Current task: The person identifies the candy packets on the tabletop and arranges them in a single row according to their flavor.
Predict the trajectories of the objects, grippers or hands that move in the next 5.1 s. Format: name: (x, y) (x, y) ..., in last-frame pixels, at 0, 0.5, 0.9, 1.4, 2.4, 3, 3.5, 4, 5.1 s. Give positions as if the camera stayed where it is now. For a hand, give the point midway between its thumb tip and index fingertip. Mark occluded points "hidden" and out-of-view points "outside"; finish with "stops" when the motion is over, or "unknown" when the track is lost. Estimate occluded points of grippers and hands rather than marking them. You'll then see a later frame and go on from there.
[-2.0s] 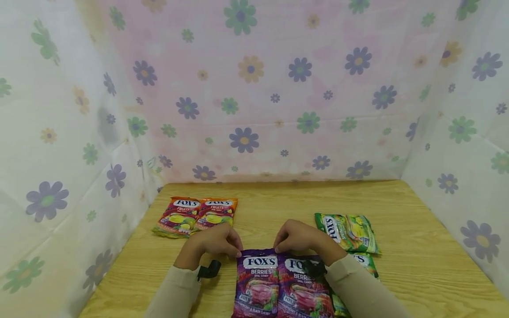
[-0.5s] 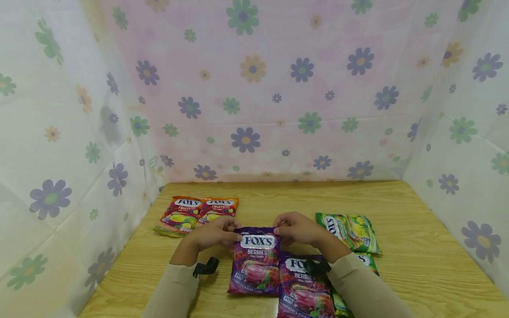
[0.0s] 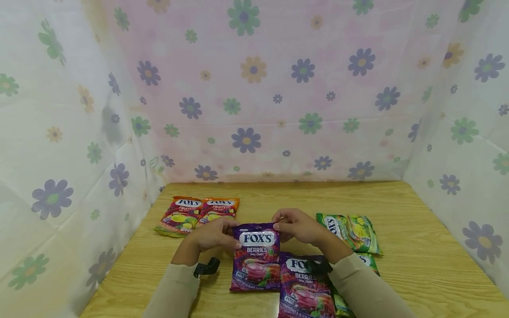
purple Fox's Berries candy packet: (257, 257) (257, 246) (256, 242) (255, 236) (256, 211) (257, 202) (257, 200) (257, 200) (256, 209)
left hand: (239, 239) (239, 242) (234, 238) (229, 234) (232, 211) (230, 202) (230, 203) (228, 202) (230, 207)
right hand: (268, 225) (269, 217) (270, 220) (266, 239) (269, 210) (272, 203) (271, 205) (271, 206) (270, 214)

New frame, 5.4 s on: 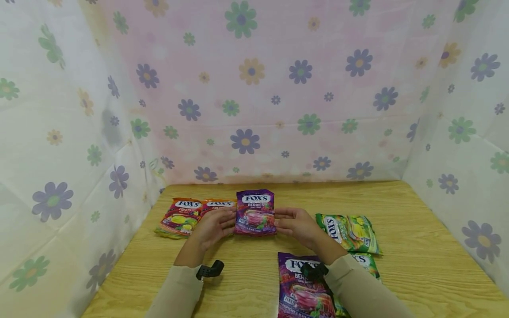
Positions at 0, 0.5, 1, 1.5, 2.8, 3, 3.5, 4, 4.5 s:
left hand: (229, 210) (229, 211) (227, 211) (225, 211) (235, 211) (245, 216) (254, 230) (262, 236) (272, 242)
right hand: (269, 216) (270, 218) (269, 219) (268, 220) (272, 211) (274, 215) (294, 227) (309, 234) (316, 238)

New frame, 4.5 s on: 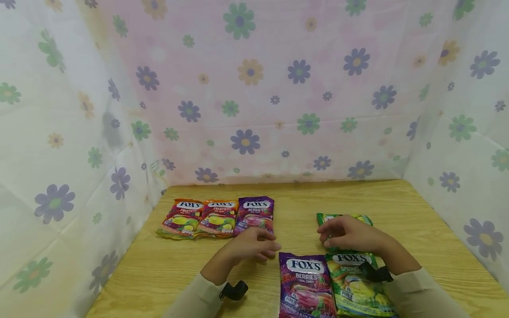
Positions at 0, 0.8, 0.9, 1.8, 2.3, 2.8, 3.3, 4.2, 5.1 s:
purple Fox's Berries candy packet: (306, 287) (306, 288) (306, 286) (303, 284) (300, 278) (301, 270) (300, 263) (300, 254) (296, 244)
left hand: (273, 242) (279, 252) (279, 253) (273, 250) (272, 244) (276, 240) (283, 258) (283, 254) (277, 249)
right hand: (317, 237) (311, 255) (310, 257) (308, 252) (311, 248) (311, 237) (313, 232) (315, 226) (308, 244)

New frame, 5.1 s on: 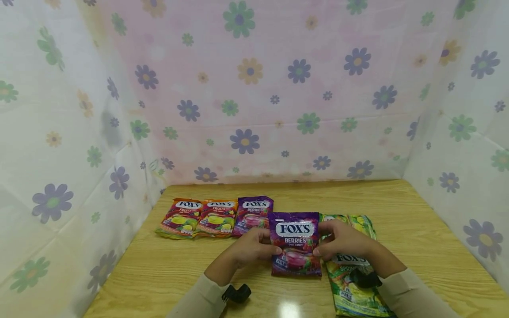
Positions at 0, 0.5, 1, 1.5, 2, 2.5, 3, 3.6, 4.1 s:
purple Fox's Berries candy packet: (295, 244) (294, 239) (293, 228) (292, 212) (292, 197) (290, 199) (289, 203) (290, 211) (289, 215)
left hand: (276, 249) (274, 246) (275, 237) (272, 214) (267, 200) (266, 199) (262, 202) (263, 205) (265, 209)
right hand: (308, 244) (308, 246) (308, 234) (307, 216) (305, 203) (304, 202) (303, 205) (302, 212) (301, 215)

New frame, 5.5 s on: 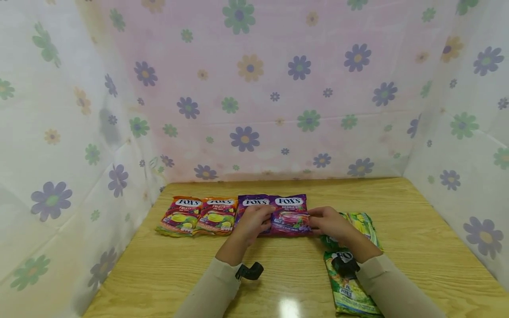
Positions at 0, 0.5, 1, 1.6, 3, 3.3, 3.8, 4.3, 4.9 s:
left hand: (269, 207) (272, 207) (284, 209) (302, 222) (330, 243) (330, 243) (325, 237) (321, 231) (319, 223)
right hand: (302, 215) (305, 214) (315, 206) (323, 201) (335, 207) (335, 209) (337, 208) (341, 206) (344, 200)

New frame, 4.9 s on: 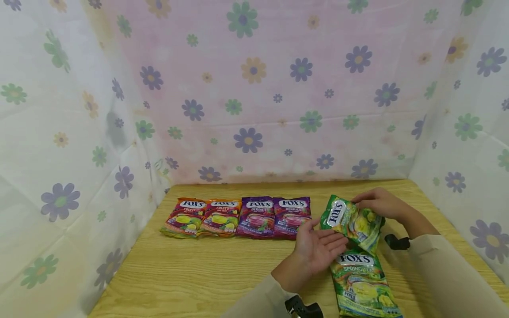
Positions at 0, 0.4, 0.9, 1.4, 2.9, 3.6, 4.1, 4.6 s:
green Fox's candy packet: (352, 224) (351, 218) (345, 213) (339, 212) (334, 218) stops
left hand: (323, 224) (320, 215) (311, 207) (306, 205) stops
right hand: (348, 202) (349, 198) (348, 196) (344, 199) (342, 208) (344, 210) stops

